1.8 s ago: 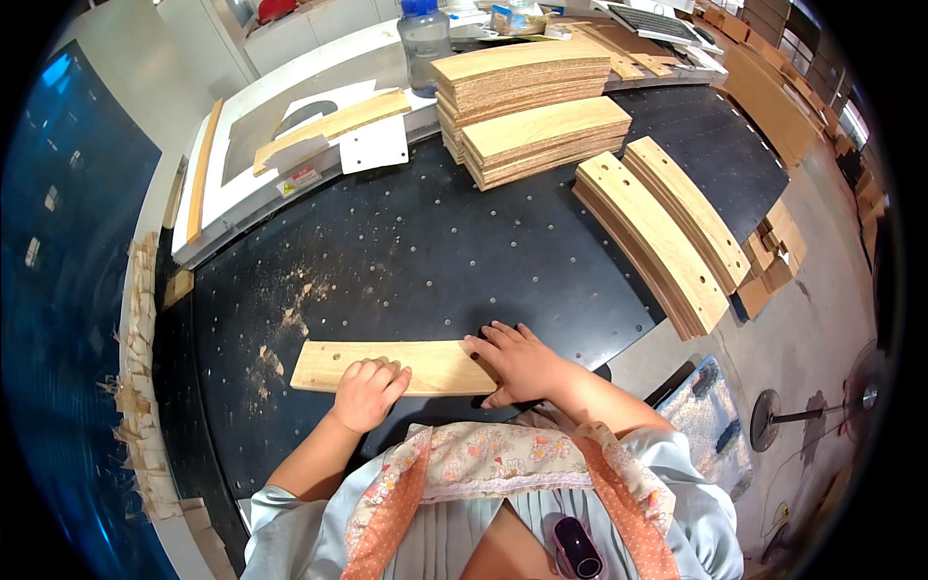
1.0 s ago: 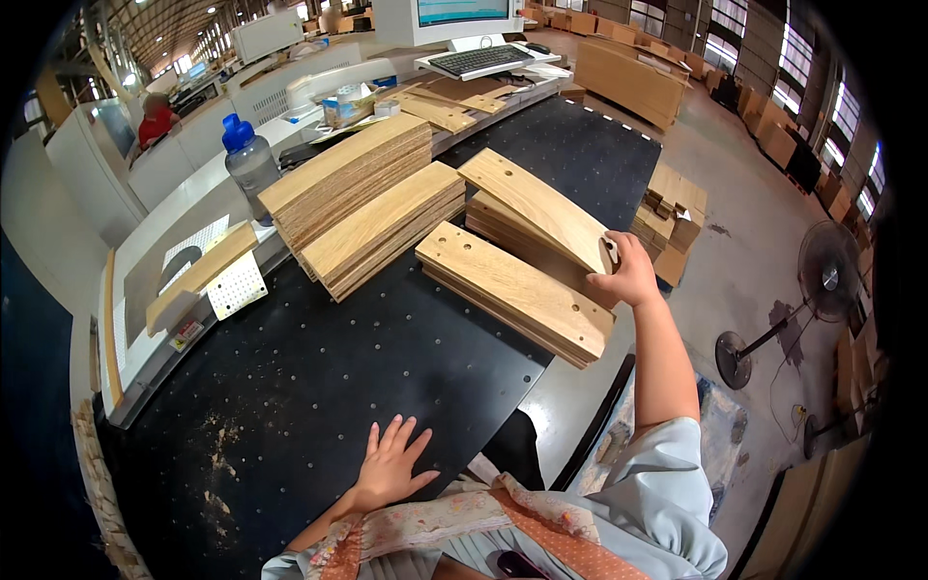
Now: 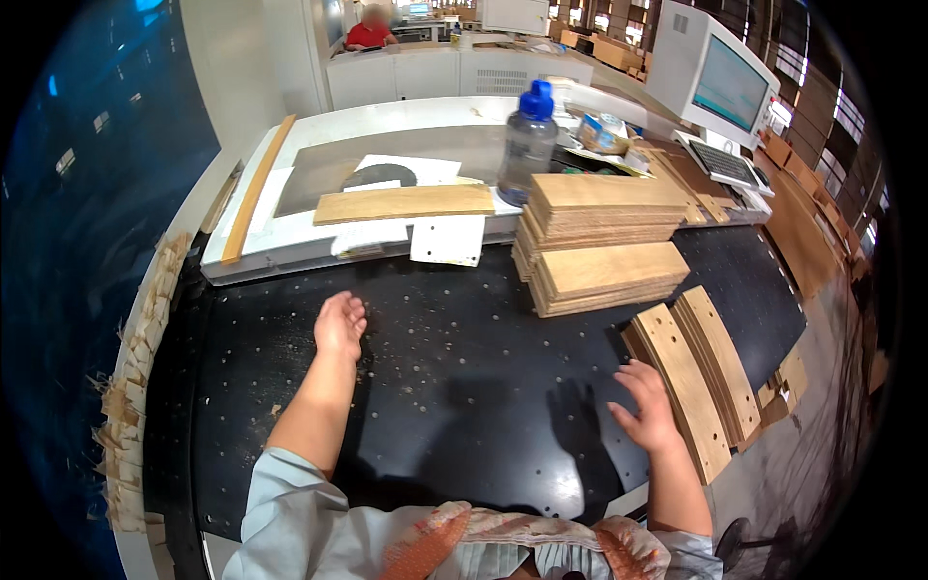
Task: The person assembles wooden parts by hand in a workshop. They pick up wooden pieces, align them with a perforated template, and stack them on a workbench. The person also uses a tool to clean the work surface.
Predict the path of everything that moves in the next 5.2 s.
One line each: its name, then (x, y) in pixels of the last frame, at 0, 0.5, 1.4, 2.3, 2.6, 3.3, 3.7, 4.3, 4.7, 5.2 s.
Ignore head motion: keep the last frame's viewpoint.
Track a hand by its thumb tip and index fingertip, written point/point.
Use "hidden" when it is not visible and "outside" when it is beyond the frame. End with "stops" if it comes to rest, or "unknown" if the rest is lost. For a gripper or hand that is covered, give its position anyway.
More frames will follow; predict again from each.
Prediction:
left hand: (347, 295)/(353, 294) (319, 223)/(360, 245) (372, 277)/(374, 269) (370, 272)/(376, 266) (369, 274)/(376, 268) (628, 427)/(659, 400) (657, 437)/(711, 404) stops
right hand: (617, 407)/(623, 377) (416, 211)/(419, 185) (380, 276)/(378, 270) (377, 272)/(377, 270) (382, 276)/(382, 273) (678, 512)/(684, 512) (704, 481)/(706, 480) (709, 474)/(711, 475) (711, 472)/(711, 473) (703, 466)/(714, 463)

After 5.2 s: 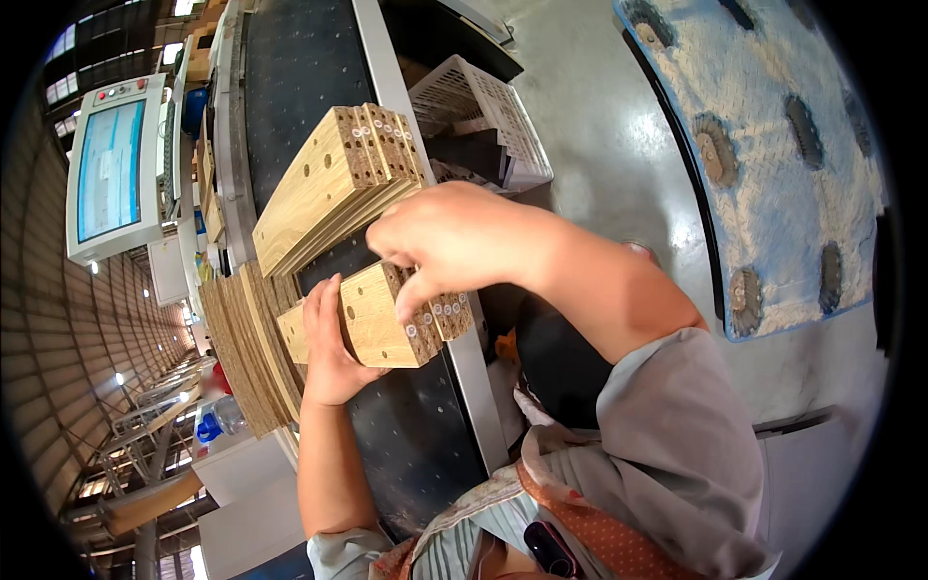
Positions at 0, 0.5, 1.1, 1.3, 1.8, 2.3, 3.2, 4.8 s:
left hand: (400, 362)/(335, 277) (405, 349)/(319, 292) (377, 482)/(373, 479) (360, 462)/(365, 452) (342, 450)/(341, 447) (335, 448)/(333, 446) (334, 445)/(331, 444) (324, 273)/(282, 248)
right hand: (416, 319)/(423, 261) (465, 369)/(509, 361) (422, 502)/(435, 498) (353, 490)/(355, 490) (336, 467)/(335, 467) (333, 452)/(331, 449) (329, 453)/(329, 448) (456, 234)/(452, 230)

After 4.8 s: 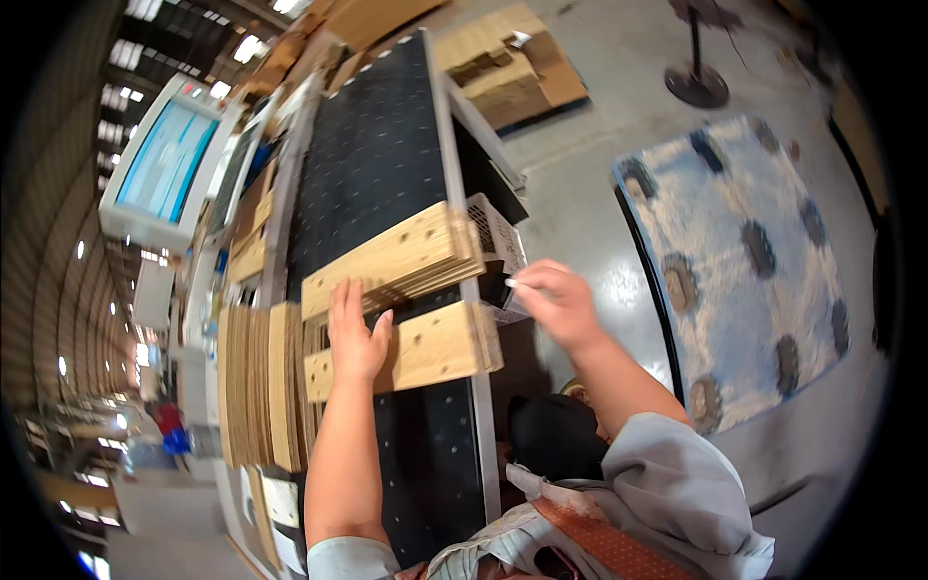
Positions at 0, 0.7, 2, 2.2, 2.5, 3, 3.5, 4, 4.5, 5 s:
left hand: (382, 318)/(356, 286) (400, 316)/(372, 263) (398, 316)/(370, 263) (397, 315)/(371, 262) (385, 303)/(363, 261) (402, 473)/(384, 449) outside outside (450, 574)/(438, 564) (450, 573)/(441, 563)
right hand: (516, 290)/(514, 288) (456, 257)/(460, 249) (487, 280)/(466, 241) (506, 280)/(500, 247) (537, 334)/(530, 315) (521, 477)/(511, 473) (411, 389)/(358, 341) (427, 349)/(382, 292) (405, 382)/(361, 362) (426, 384)/(406, 370)

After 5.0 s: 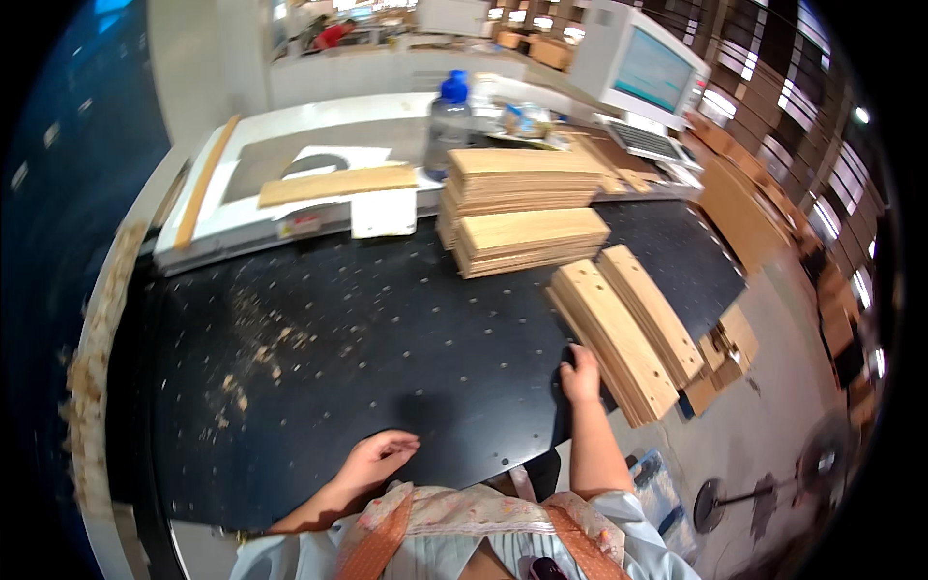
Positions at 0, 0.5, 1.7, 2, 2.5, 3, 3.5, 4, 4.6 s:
yellow air blow gun: hidden (224, 530) (233, 553) (390, 507) (286, 543) (281, 578) outside outside (233, 565)
left hand: (409, 454)/(417, 439) (366, 513)/(364, 524) (258, 557)/(250, 544) (361, 517)/(361, 512) (278, 554)/(264, 549) outside outside outside (244, 564)/(243, 562)
right hand: (566, 365)/(574, 346) (581, 355)/(585, 340) (547, 363)/(556, 345) (530, 372)/(542, 350) (526, 376)/(537, 354) (534, 375)/(542, 354) (536, 374)/(544, 353) stops

